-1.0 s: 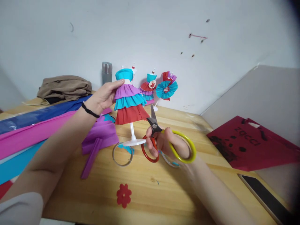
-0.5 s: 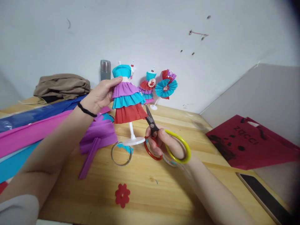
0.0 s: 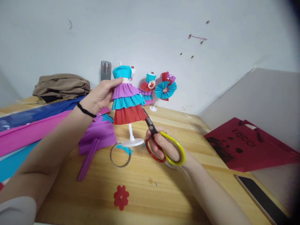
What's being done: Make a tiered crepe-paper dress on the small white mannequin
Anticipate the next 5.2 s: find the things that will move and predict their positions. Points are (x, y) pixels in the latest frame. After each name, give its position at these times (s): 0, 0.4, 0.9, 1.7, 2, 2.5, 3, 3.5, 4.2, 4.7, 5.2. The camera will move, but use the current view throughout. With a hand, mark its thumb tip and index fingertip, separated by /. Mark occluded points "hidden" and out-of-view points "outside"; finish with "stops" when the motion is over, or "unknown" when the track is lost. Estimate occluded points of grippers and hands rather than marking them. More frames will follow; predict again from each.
small white mannequin with tiered crepe-paper dress: (127, 100) (127, 109) (128, 115) (133, 124) (134, 125) (132, 126) (132, 126) stops
scissors with yellow and red handles: (158, 137) (159, 143) (158, 149) (155, 153) (154, 154) (156, 155) (157, 156) (157, 155) stops
left hand: (125, 79)/(124, 81) (130, 87)/(128, 90) (133, 93)/(132, 97) (140, 100)/(140, 104) (143, 104)/(142, 108) (146, 107)/(137, 112) (145, 110)/(139, 114) (147, 109)/(141, 116) (150, 111)/(139, 116) (149, 109)/(137, 115) (146, 108)/(141, 113)
right hand: (154, 133)/(146, 139) (159, 147)/(147, 147) (156, 156)/(150, 158) (150, 165)/(149, 164) (151, 165)/(147, 163) (151, 170)/(147, 162) (155, 174)/(150, 162) (154, 170)/(148, 163) (153, 168)/(148, 162) (154, 171)/(149, 160) (152, 168)/(152, 160)

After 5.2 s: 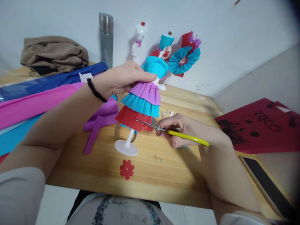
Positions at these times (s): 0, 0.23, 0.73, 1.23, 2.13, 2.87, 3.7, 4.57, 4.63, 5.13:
small white mannequin with tiered crepe-paper dress: (143, 101) (143, 100) (144, 102) (144, 103) (143, 98) (133, 78) hidden (128, 59) (128, 59) (123, 50)
scissors with yellow and red handles: (169, 132) (168, 132) (165, 133) (165, 133) (167, 136) (203, 131) (171, 123) (162, 108) (160, 109) (158, 115)
left hand: (160, 79)/(153, 85) (163, 80)/(148, 86) (160, 83)/(142, 87) (159, 86)/(142, 90) (154, 75)/(138, 81) (136, 52)/(127, 60) unknown
right hand: (162, 147)/(161, 139) (161, 146)/(161, 139) (158, 148)/(158, 141) (158, 150)/(158, 140) (159, 155)/(155, 138) (206, 151)/(180, 139) (159, 128)/(157, 113) (150, 111)/(158, 102) (149, 112)/(156, 103) (145, 115)/(151, 109)

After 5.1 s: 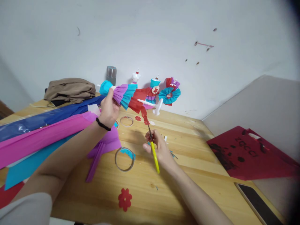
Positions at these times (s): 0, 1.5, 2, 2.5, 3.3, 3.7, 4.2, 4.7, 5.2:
small white mannequin with tiered crepe-paper dress: (125, 96) (152, 148) (154, 158) (170, 133) (185, 134) (154, 114) (145, 122) (144, 121) (146, 123)
scissors with yellow and red handles: (152, 144) (190, 125) (188, 125) (238, 123) (232, 122) (204, 130) (153, 144) (168, 150) (162, 148)
left hand: (112, 84)/(115, 88) (161, 133)/(148, 137) unknown
right hand: (142, 145)/(147, 138) (182, 123)/(179, 121) (175, 122)/(180, 121) (215, 116)/(224, 116) (216, 113)/(218, 117) (200, 130)/(188, 129) (142, 141)/(147, 140) (161, 157)/(161, 158) (155, 152)/(157, 155)

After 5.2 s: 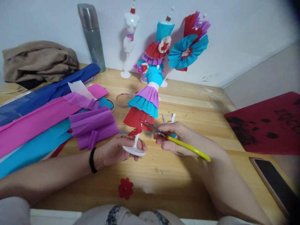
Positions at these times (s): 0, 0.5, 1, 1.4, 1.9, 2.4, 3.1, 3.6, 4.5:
small white mannequin with tiered crepe-paper dress: (146, 103) (148, 105) (150, 106) (150, 106) (149, 105) (154, 106) (158, 108) (155, 106) (147, 99)
scissors with yellow and red handles: (169, 138) (169, 139) (170, 139) (170, 139) (173, 139) (175, 141) (175, 141) (174, 141) (179, 148)
left hand: (136, 144)/(141, 150) (139, 146)/(145, 151) (140, 148)/(144, 153) (139, 148)/(144, 153) (140, 146)/(144, 150) (141, 146)/(141, 148) (142, 148)/(141, 147) (144, 145)/(140, 147) (137, 142)/(140, 147)
right hand: (159, 147)/(162, 145) (158, 150)/(161, 145) (159, 150)/(162, 148) (160, 154)/(164, 148) (164, 155)/(169, 148) (166, 158)/(166, 148) (167, 157)/(164, 148) (164, 158)/(168, 149) (168, 168)/(169, 155)

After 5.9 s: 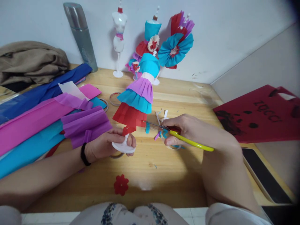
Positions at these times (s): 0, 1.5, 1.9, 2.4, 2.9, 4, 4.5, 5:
small white mannequin with tiered crepe-paper dress: (138, 97) (121, 92) (121, 93) (133, 92) (139, 98) (139, 102) (139, 103) (137, 102)
scissors with yellow and red handles: (172, 133) (161, 124) (158, 139) (173, 131) (170, 133) (169, 134) (167, 135) (165, 134)
left hand: (126, 139)/(130, 146) (133, 136)/(128, 140) (131, 135)/(126, 140) (127, 130)/(118, 135) (130, 136)/(122, 139) (133, 143)/(130, 148) (135, 144)/(127, 147) unknown
right hand: (161, 143)/(168, 139) (151, 124)/(148, 123) (145, 134)/(144, 138) (163, 142)/(165, 135) (161, 146)/(157, 138) (161, 149)/(151, 139) (158, 148)/(155, 140) (154, 144)/(165, 140)

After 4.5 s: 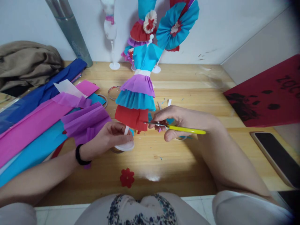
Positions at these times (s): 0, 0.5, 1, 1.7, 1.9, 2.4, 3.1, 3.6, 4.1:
small white mannequin with tiered crepe-paper dress: (137, 95) (134, 94) (132, 93) (132, 94) (132, 94) (127, 91) (129, 93) (132, 93) (132, 93)
scissors with yellow and red handles: (170, 127) (167, 126) (165, 125) (165, 124) (165, 124) (167, 128) (160, 123) (162, 125) (164, 124)
right hand: (160, 142)/(158, 133) (155, 138)/(168, 132) (153, 135)/(171, 127) (153, 135)/(170, 130) (153, 135)/(169, 131) (155, 142)/(165, 131) (149, 134)/(160, 128) (150, 135)/(161, 127) (154, 136)/(163, 130)

